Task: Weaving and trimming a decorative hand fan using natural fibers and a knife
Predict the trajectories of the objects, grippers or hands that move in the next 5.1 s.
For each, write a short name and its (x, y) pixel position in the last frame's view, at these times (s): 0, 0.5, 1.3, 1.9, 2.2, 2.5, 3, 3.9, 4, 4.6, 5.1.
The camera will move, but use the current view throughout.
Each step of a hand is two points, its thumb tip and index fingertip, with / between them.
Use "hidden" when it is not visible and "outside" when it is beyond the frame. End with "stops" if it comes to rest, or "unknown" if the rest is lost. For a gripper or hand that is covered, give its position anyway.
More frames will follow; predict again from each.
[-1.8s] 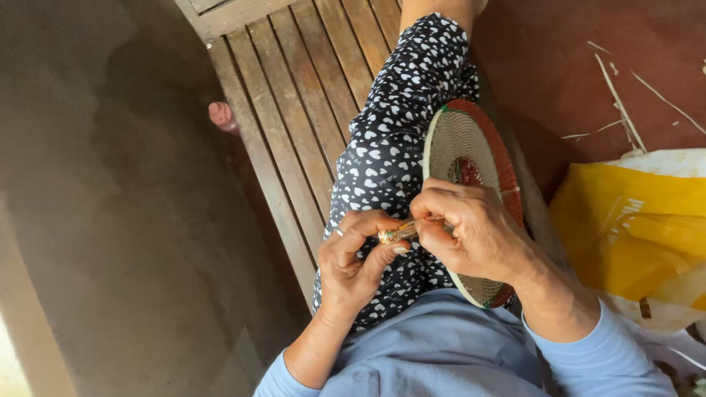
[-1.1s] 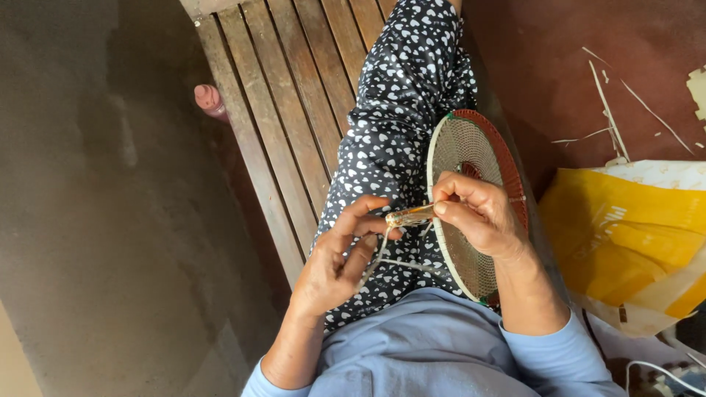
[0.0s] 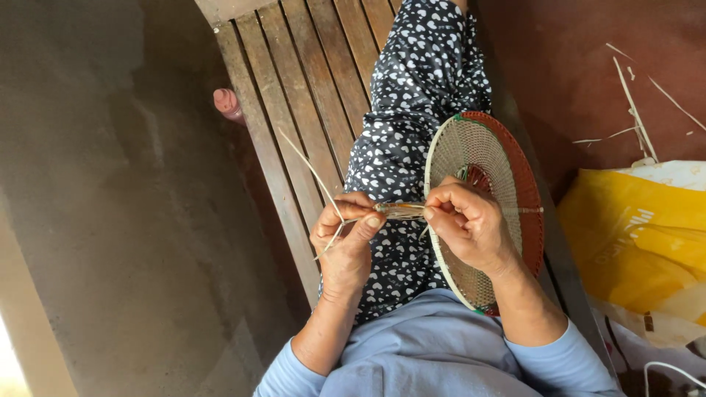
round woven hand fan: (483, 190) (471, 196) (471, 195) (466, 198) (461, 199) (464, 206) (472, 204) (462, 222) (471, 224) (514, 222) (556, 336)
thin pale fiber strip: (320, 182) (288, 196) (269, 210) (305, 225) (288, 308) (352, 262) (407, 217) (326, 194) (326, 182) (368, 79) (463, 113)
left hand: (380, 212)/(369, 212) (369, 215)/(361, 223) (357, 213)/(353, 210) (333, 210)/(332, 209) (333, 211)/(323, 218) (345, 213)/(332, 223) (347, 220)/(346, 213) (320, 207)/(322, 198) (323, 195)/(323, 191) (372, 103)/(365, 99) (454, 150)/(451, 161)
right hand: (424, 209)/(428, 216) (354, 221)/(347, 218) (386, 224)/(368, 206) (362, 219)/(350, 203) (357, 224)/(345, 207) (334, 259)/(332, 231) (355, 207)/(348, 208) (468, 125)/(470, 118) (482, 133)/(486, 122) (581, 336)/(584, 321) (637, 246)/(600, 241)

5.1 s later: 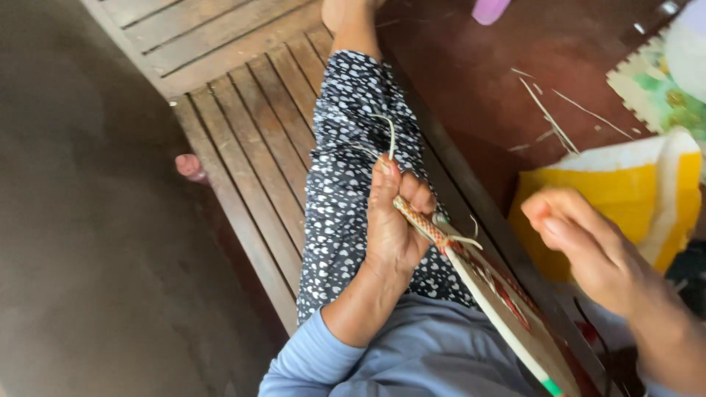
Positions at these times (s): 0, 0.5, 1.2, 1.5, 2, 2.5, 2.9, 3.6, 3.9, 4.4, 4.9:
round woven hand fan: (507, 307) (478, 333) (468, 325) (468, 326) (461, 324) (461, 321) (470, 322) (472, 311) (473, 320) (467, 318) (468, 255)
thin pale fiber strip: (392, 135) (400, 208) (418, 221) (418, 222) (419, 219) (417, 214) (420, 215) (430, 221) (429, 219) (421, 215) (420, 215)
left hand: (392, 165)/(392, 175) (380, 219)/(381, 214) (382, 222)/(382, 221) (382, 221)/(383, 221) (381, 221)/(380, 221) (376, 220)/(374, 220) (377, 219)/(375, 220) (377, 223)/(373, 225) (372, 225)/(370, 226) (371, 223)/(369, 224) (369, 227)/(367, 230)
right hand: (555, 218)/(530, 221) (423, 260)/(414, 258) (423, 276)/(395, 260) (423, 276)/(394, 261) (433, 288)/(395, 260) (430, 283)/(394, 254) (420, 265)/(411, 250) (417, 268)/(422, 276) (415, 270)/(419, 270) (436, 281)/(415, 259) (434, 291)/(407, 261)

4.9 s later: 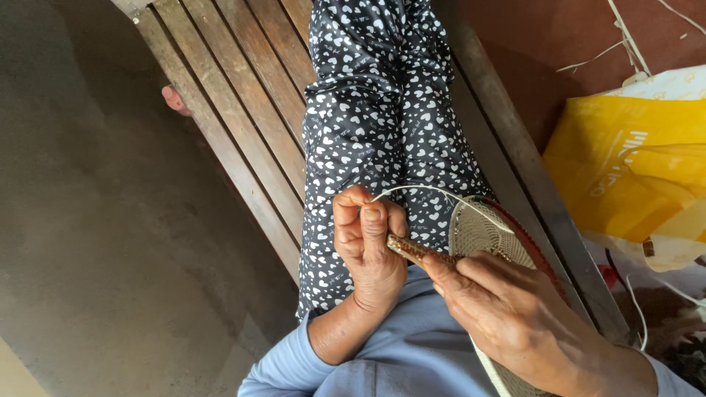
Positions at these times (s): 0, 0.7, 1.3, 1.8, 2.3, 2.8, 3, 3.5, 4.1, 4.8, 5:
round woven hand fan: (499, 249) (499, 324) (496, 322) (493, 324) (502, 246) (500, 244) (501, 247) (501, 250) (499, 240) stops
thin pale fiber strip: (439, 190) (433, 188) (427, 181) (429, 174) (422, 169) (419, 170) (421, 171) (403, 172) stops
right hand: (450, 289)/(418, 255) (446, 265)/(438, 260) (436, 264)/(435, 264) (454, 271)/(427, 251) (443, 284)/(428, 253) (443, 279)/(439, 263) (445, 285)/(440, 267) (438, 279)/(434, 280) (447, 278)/(435, 260) (453, 280)/(439, 255) (452, 283)/(439, 255)

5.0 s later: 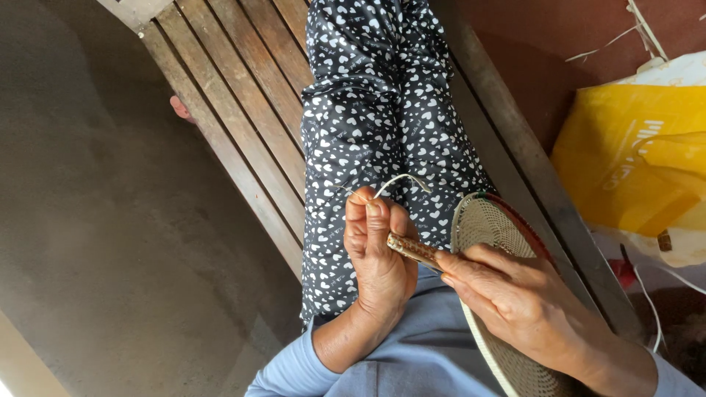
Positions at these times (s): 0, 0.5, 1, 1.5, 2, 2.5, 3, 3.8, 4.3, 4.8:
round woven hand fan: (502, 245) (502, 247) (499, 333) (497, 332) (498, 323) (496, 320) (490, 320) (488, 328) (511, 285) (507, 281)
thin pale fiber strip: (402, 175) (396, 176) (324, 233) (349, 224) (349, 224) (350, 223) (332, 232) (419, 193) (416, 233) (415, 241)
left hand: (375, 202)/(375, 201) (377, 201)/(376, 203) (378, 210)/(404, 200) (387, 243)/(401, 231) (385, 244)/(401, 233) (383, 246)/(399, 236) (370, 232)/(373, 221) (368, 219)/(356, 221) (373, 250)/(363, 263) (350, 259)/(346, 259)
right hand: (450, 287)/(436, 259) (442, 281)/(435, 256) (447, 276)/(441, 253) (449, 275)/(429, 257) (452, 271)/(429, 249) (445, 265)/(430, 255) (435, 266)/(425, 249) (434, 264)/(417, 252) (399, 313)/(399, 282) (388, 277)/(393, 280)

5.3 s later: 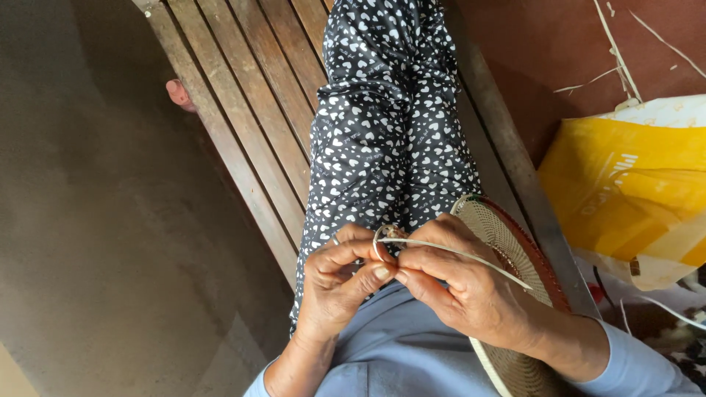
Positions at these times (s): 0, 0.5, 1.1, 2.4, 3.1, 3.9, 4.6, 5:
round woven hand fan: (523, 276) (501, 340) (497, 336) (494, 328) (498, 329) (505, 337) (503, 330) (503, 326)
thin pale fiber strip: (436, 246) (418, 258) (412, 256) (426, 243) (430, 249) (447, 242) (444, 219) (430, 190)
left hand: (388, 268)/(388, 254) (373, 231)/(378, 225) (375, 226)/(377, 227) (391, 236)/(387, 233) (397, 235)/(391, 228) (404, 233)/(397, 224) (391, 228)/(396, 220) (389, 220)/(395, 212)
right hand: (399, 270)/(380, 254) (421, 249)/(408, 230) (426, 253)/(405, 231) (430, 250)/(407, 232) (416, 244)/(413, 229) (420, 227)/(417, 241) (433, 245)/(432, 251) (434, 248)/(435, 255)

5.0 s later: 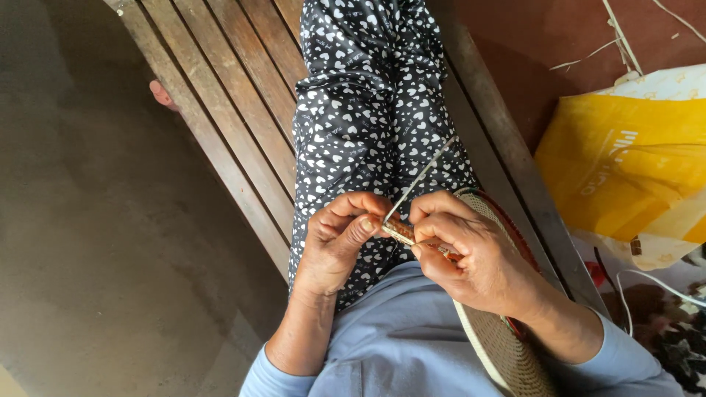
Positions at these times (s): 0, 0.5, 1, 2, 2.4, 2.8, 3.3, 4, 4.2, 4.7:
round woven hand fan: (494, 322) (497, 322) (497, 320) (494, 332) (490, 328) (488, 330) (498, 234) (491, 327) (493, 321) (498, 308)
thin pale fiber strip: (415, 185) (412, 174) (415, 179) (322, 231) (326, 233) (326, 233) (320, 226) (323, 230) (324, 231) (328, 238)
left hand: (375, 218)/(382, 209) (375, 221)/(383, 218) (385, 232)/(393, 220) (378, 236)/(380, 221) (377, 236)/(384, 226) (376, 236)/(383, 229) (372, 233)/(383, 227) (382, 235)/(379, 224) (383, 235)/(382, 224) (378, 234)/(388, 222)
right hand: (421, 245)/(422, 252) (422, 249)/(417, 252) (422, 252)/(417, 254) (401, 277)/(402, 249) (425, 243)/(405, 234) (428, 251)/(399, 234) (436, 258)/(399, 231) (432, 242)/(411, 227) (430, 244)/(408, 232) (425, 231)/(406, 228)

